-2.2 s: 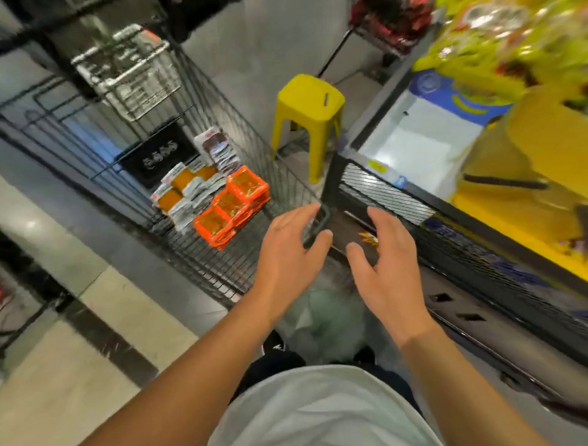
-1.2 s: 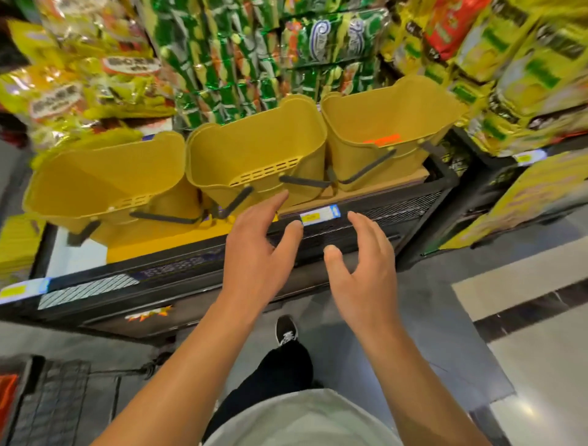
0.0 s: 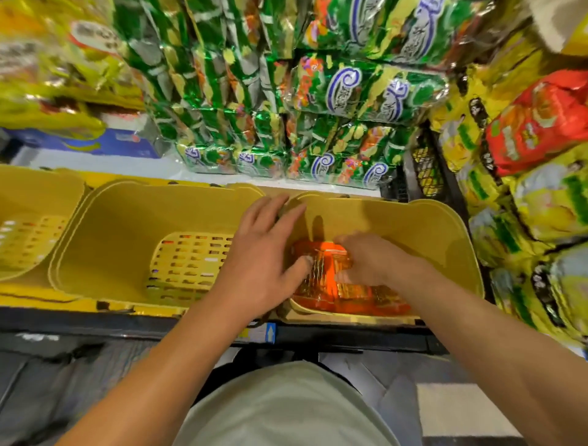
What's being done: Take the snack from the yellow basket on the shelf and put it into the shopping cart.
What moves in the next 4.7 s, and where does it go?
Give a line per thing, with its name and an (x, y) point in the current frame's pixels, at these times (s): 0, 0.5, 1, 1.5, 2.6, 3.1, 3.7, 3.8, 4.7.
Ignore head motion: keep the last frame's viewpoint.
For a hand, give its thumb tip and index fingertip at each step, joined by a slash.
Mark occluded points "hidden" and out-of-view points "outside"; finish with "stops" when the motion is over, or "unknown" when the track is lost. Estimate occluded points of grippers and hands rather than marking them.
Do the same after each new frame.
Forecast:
bunch of orange snack packets: (349, 279) (362, 280) (386, 244) (363, 224) (323, 210) (308, 213) (322, 219) (321, 222) (277, 219)
left hand: (311, 258)/(300, 206) (322, 254)/(301, 207) (332, 216)/(334, 206) (322, 223)/(323, 208) (297, 207)/(307, 195) (287, 205)/(295, 190) (314, 211)/(315, 197) (313, 219)/(315, 197) (253, 211)/(262, 201)
right hand: (334, 278)/(335, 238) (348, 268)/(343, 244) (377, 221)/(378, 218) (355, 199)/(357, 198) (347, 276)/(347, 242) (372, 223)/(367, 224) (352, 190)/(356, 201) (332, 192)/(334, 197) (324, 261)/(328, 242)

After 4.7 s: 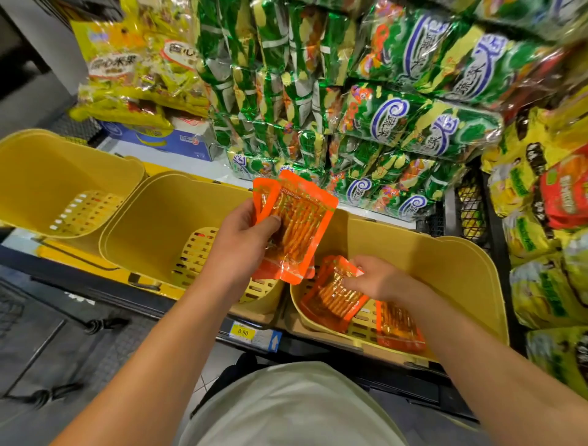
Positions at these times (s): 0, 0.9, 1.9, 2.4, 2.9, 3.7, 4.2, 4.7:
bunch of orange snack packets: (292, 226) (319, 221) (321, 212) (325, 208) (324, 194) (333, 205) (318, 207) (254, 304)
bunch of orange snack packets: (334, 292) (371, 227) (381, 253) (381, 250) (415, 268) (394, 307) (414, 258) (332, 283)
left hand: (276, 218)/(286, 209) (318, 207)/(332, 194) (335, 216)/(332, 196) (347, 216)/(348, 196) (311, 197)/(318, 174) (322, 204)/(329, 184) (307, 207)/(313, 182) (238, 313)/(226, 280)
right hand: (340, 281)/(348, 264) (401, 215)/(390, 195) (382, 241)/(383, 224) (380, 238)/(387, 220) (412, 255)/(411, 243) (381, 297)/(398, 298) (423, 238)/(421, 227) (317, 268)/(339, 258)

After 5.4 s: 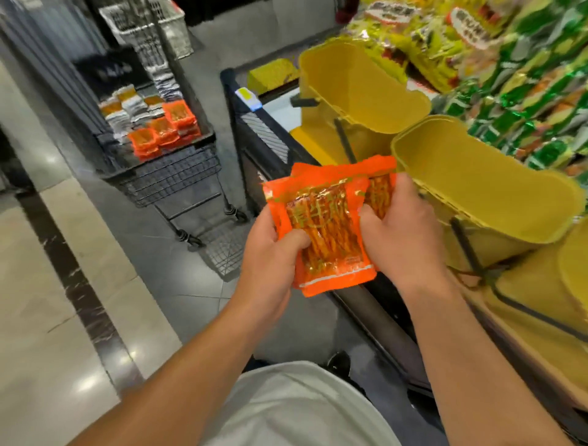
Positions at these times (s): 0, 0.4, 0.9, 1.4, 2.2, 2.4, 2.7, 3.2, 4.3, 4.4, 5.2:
bunch of orange snack packets: (323, 230) (201, 239) (124, 182) (123, 139) (109, 111) (124, 121) (144, 130) (163, 131) (155, 115) stops
bunch of orange snack packets: (375, 198) (175, 185) (85, 112) (102, 61) (115, 63) (136, 81) (156, 100) (167, 110) (127, 94) (125, 97) (129, 116)
left hand: (310, 240)/(311, 210) (190, 237)/(185, 218) (113, 170)/(114, 164) (115, 130)/(110, 119) (96, 100)/(98, 100) (112, 112)/(112, 113) (140, 125)/(134, 122) (159, 128)/(153, 125) (141, 115)/(140, 116) (137, 119)/(136, 118) (139, 134)/(134, 139)
right hand: (362, 201)/(373, 190) (214, 195)/(223, 184) (143, 148)/(149, 138) (142, 108)/(149, 100) (140, 82)/(145, 78) (155, 97)/(159, 93) (170, 111)/(172, 108) (176, 119)/(178, 116) (144, 112)/(144, 111) (141, 114)/(143, 116) (167, 121)/(173, 111)

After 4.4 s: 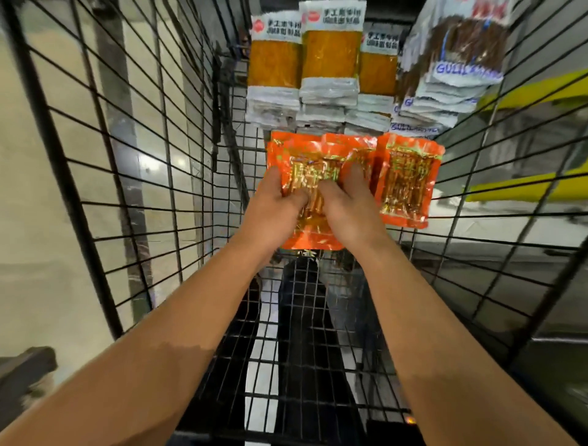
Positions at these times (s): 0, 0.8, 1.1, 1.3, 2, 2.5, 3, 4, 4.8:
bunch of orange snack packets: (312, 193) (294, 173) (294, 171) (295, 170) (301, 191) stops
bunch of white and brown Gulilabang packets: (469, 41) (469, 41) (469, 41) (469, 41) (469, 41) (483, 29) (493, 15) (411, 166) (405, 198)
bunch of white and brown Gulilabang packets: hidden hidden hidden hidden hidden hidden hidden (480, 58) (493, 51)
left hand: (307, 189)/(306, 168) (293, 168)/(278, 155) (294, 172)/(289, 154) (290, 164)/(282, 135) (465, 59)/(449, 59) (469, 47)/(457, 49) (478, 37)/(471, 18) (397, 127)/(397, 114) (454, 71)/(445, 61)
right hand: (323, 178)/(325, 171) (365, 197)/(396, 164) (367, 195)/(397, 165) (378, 191)/(404, 162) (406, 175)/(438, 147) (411, 171)/(434, 150) (415, 171)/(437, 151) (424, 174)/(432, 155) (408, 205)/(426, 192)

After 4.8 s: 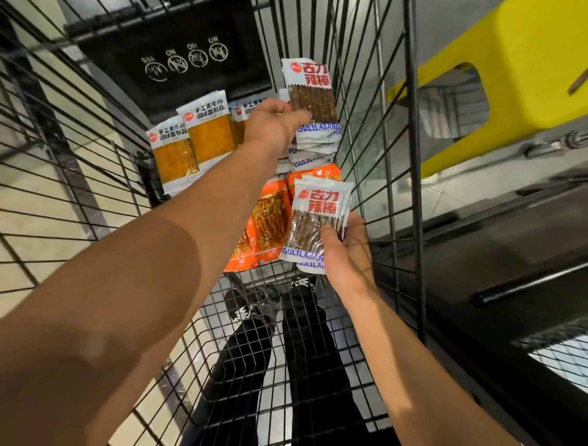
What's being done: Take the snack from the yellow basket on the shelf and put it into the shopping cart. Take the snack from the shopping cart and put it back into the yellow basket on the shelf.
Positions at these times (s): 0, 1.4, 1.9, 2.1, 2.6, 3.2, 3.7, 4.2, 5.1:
bunch of white and brown Gulilabang packets: (317, 223) outside hidden hidden hidden hidden hidden hidden hidden
bunch of white and brown Gulilabang packets: (311, 101) hidden hidden hidden hidden hidden outside outside outside
left hand: (306, 115)/(293, 113) outside unknown
right hand: (322, 228)/(329, 214) outside unknown

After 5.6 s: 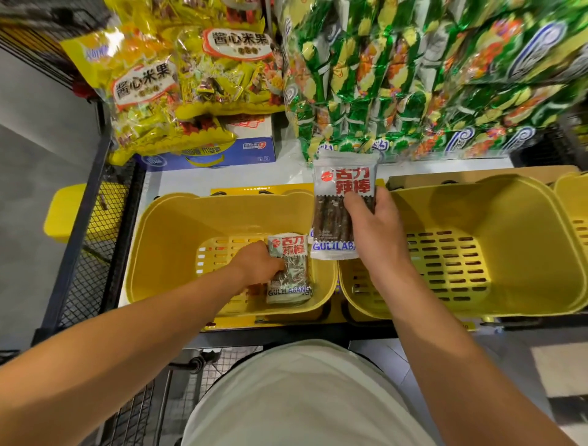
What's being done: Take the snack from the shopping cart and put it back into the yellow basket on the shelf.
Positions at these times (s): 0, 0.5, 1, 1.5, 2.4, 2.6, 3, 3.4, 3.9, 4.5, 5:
bunch of white and brown Gulilabang packets: (343, 205) (294, 226) (251, 256) (236, 267) (250, 268) (249, 268) (239, 278) (239, 278) (239, 278) hidden hidden
left hand: (282, 262)/(279, 262) (273, 202)/(291, 206) (257, 233)/(257, 234) (236, 249)/(239, 261) (251, 273)/(233, 256) (249, 269)/(236, 264) (243, 249)/(235, 238) (174, 358)/(169, 332) outside outside outside
right hand: (349, 189)/(346, 186) (300, 206)/(301, 202) (304, 225)/(330, 198) (304, 234)/(342, 197) (298, 237)/(334, 199) (299, 238)/(334, 198) (279, 244)/(295, 207) (212, 339)/(207, 291) outside outside outside

